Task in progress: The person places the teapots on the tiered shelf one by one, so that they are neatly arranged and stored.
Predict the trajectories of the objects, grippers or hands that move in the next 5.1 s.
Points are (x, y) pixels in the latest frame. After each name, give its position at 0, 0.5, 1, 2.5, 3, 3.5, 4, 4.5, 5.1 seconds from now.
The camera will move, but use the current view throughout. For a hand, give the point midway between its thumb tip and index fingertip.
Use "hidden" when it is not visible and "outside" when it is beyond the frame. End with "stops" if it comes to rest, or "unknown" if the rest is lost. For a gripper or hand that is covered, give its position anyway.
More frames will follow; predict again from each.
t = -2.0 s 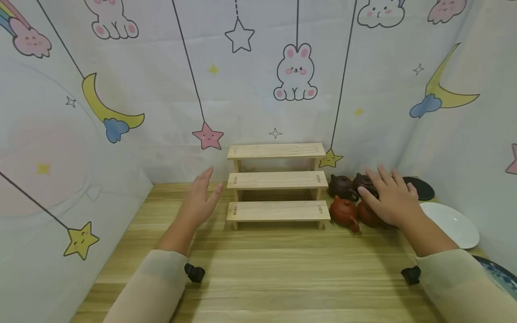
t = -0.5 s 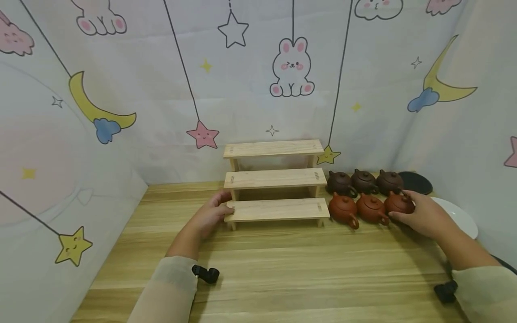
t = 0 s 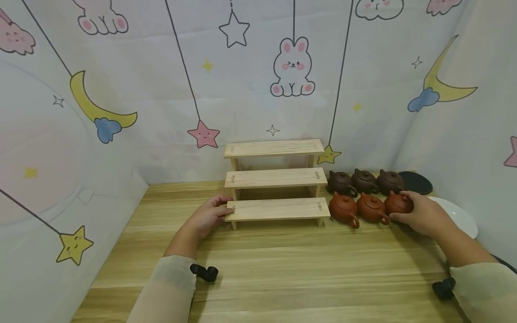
red clay teapot: (397, 205) (399, 192) (348, 181) (255, 139) stops
right hand: (389, 202) (387, 191) (338, 180) (249, 139) (250, 137) (284, 157) (319, 178) (345, 187) (358, 200)

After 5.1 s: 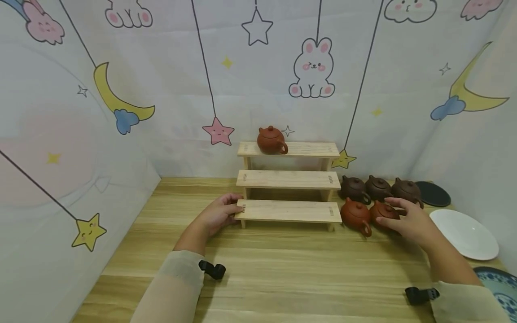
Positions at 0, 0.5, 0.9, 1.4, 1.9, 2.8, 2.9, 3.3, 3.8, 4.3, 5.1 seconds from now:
red clay teapot: (384, 214) (384, 215) (384, 215) (379, 193) (336, 160) (308, 142) stops
right hand: (372, 207) (373, 213) (374, 212) (369, 191) (328, 158) (301, 139) (300, 140) (301, 138) (313, 144) (325, 170) (350, 201)

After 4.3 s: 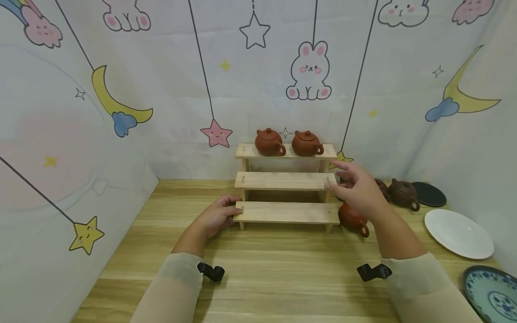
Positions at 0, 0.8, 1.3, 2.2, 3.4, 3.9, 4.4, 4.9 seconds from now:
red clay teapot: (351, 217) (351, 217) (353, 214) (355, 209) (279, 184) (264, 175) stops
right hand: (322, 171) (347, 202) (345, 210) (348, 205) (275, 180) (260, 171) (258, 170) (274, 172)

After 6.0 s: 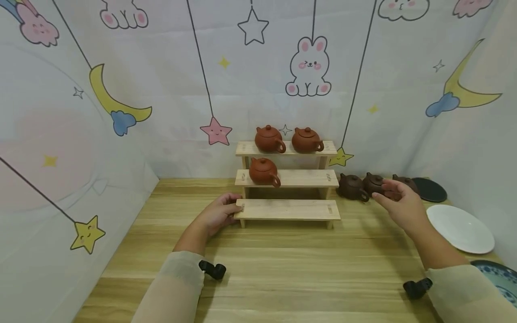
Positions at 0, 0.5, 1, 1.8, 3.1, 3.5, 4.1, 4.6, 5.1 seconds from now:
dark brown clay teapot: (406, 186) (406, 186) (403, 188) (406, 187) (339, 185) (318, 177) (306, 171) stops
right hand: (370, 185) (399, 175) (399, 178) (401, 180) (331, 180) (312, 174) (300, 166) (299, 166) (323, 172)

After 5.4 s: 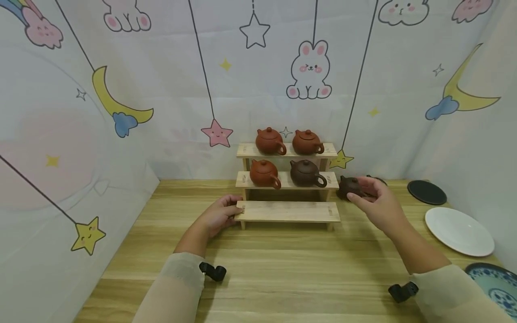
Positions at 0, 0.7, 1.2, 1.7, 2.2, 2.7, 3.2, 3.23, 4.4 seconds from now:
dark brown clay teapot: (376, 182) (376, 182) (374, 187) (375, 186) (380, 188) (372, 191) (342, 203) (338, 204) (279, 207)
right hand: (347, 184) (373, 185) (369, 182) (367, 182) (372, 183) (363, 186) (332, 199) (329, 200) (271, 203)

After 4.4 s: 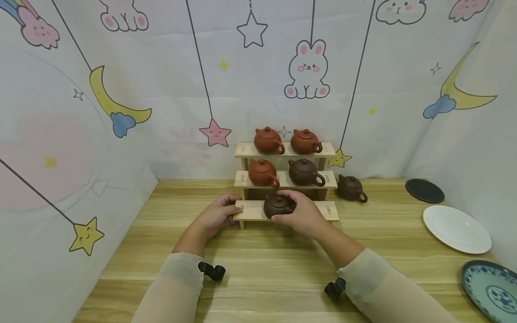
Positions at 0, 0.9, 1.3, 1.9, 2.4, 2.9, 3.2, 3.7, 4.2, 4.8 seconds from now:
dark brown clay teapot: (350, 188) (350, 188) (350, 188) (350, 188) (348, 187) (349, 187) (352, 190) (359, 195) (352, 202) (322, 208)
right hand: (270, 203) (282, 200) (322, 190) (352, 181) (344, 181) (343, 182) (346, 184) (351, 189) (344, 196) (315, 204)

